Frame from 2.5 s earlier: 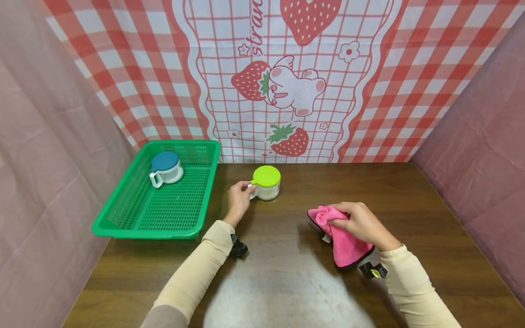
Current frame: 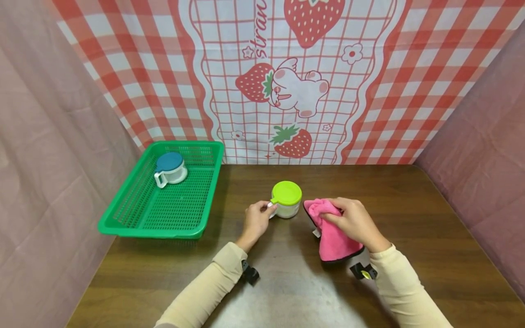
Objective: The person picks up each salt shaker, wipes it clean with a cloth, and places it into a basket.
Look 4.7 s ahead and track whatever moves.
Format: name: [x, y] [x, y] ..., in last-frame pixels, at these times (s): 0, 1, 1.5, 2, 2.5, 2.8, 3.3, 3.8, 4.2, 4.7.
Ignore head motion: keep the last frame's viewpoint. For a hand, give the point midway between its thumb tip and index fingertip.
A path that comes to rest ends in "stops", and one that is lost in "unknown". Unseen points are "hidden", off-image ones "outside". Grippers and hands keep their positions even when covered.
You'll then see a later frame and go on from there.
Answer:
pink cloth with black trim: [332, 232] [323, 233] [317, 234] [313, 235] [305, 235] [297, 235] [292, 238] [293, 240] [297, 241] [302, 240]
right hand: [325, 210] [315, 209] [310, 211] [305, 211] [299, 213] [295, 213] [294, 215] [294, 215] [298, 218] [301, 216]

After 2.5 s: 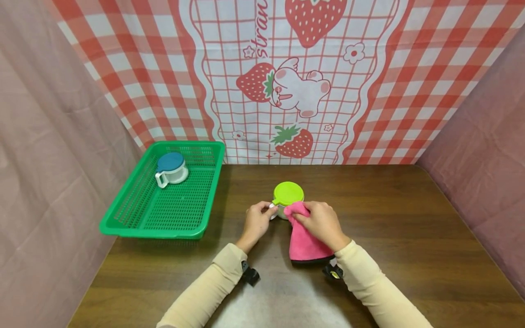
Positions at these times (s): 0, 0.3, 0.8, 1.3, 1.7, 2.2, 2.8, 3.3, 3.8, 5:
pink cloth with black trim: [306, 236] [298, 236] [293, 238] [294, 240] [299, 241] [303, 240] [296, 239] [297, 240] [297, 240] [302, 237]

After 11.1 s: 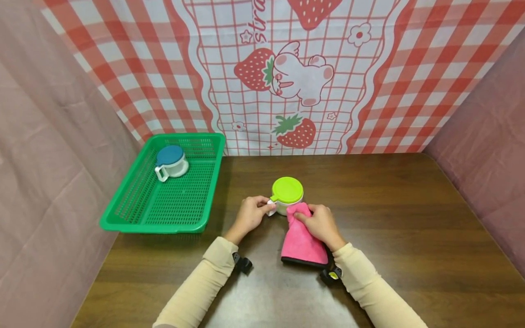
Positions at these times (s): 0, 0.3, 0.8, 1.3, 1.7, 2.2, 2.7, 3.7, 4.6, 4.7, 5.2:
pink cloth with black trim: [303, 237] [304, 237] [307, 237] [310, 235] [311, 232] [312, 231] [314, 229] [316, 226] [316, 231] [316, 228] [318, 223]
right hand: [303, 215] [304, 214] [307, 214] [309, 213] [311, 210] [312, 208] [312, 207] [314, 203] [313, 208] [313, 207] [314, 201]

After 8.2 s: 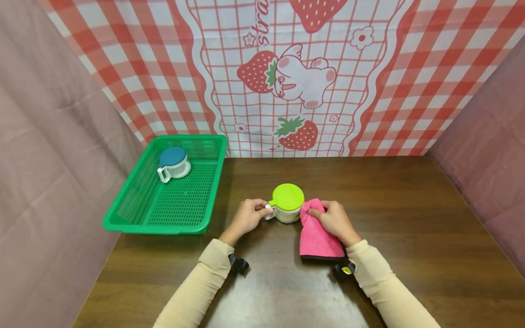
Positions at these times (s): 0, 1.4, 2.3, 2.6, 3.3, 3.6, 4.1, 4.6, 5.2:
pink cloth with black trim: [318, 232] [325, 223] [325, 216] [322, 209] [312, 199] [304, 195] [304, 195] [304, 194] [318, 195]
right hand: [315, 209] [315, 203] [314, 197] [310, 191] [298, 184] [288, 184] [290, 189] [291, 188] [306, 191]

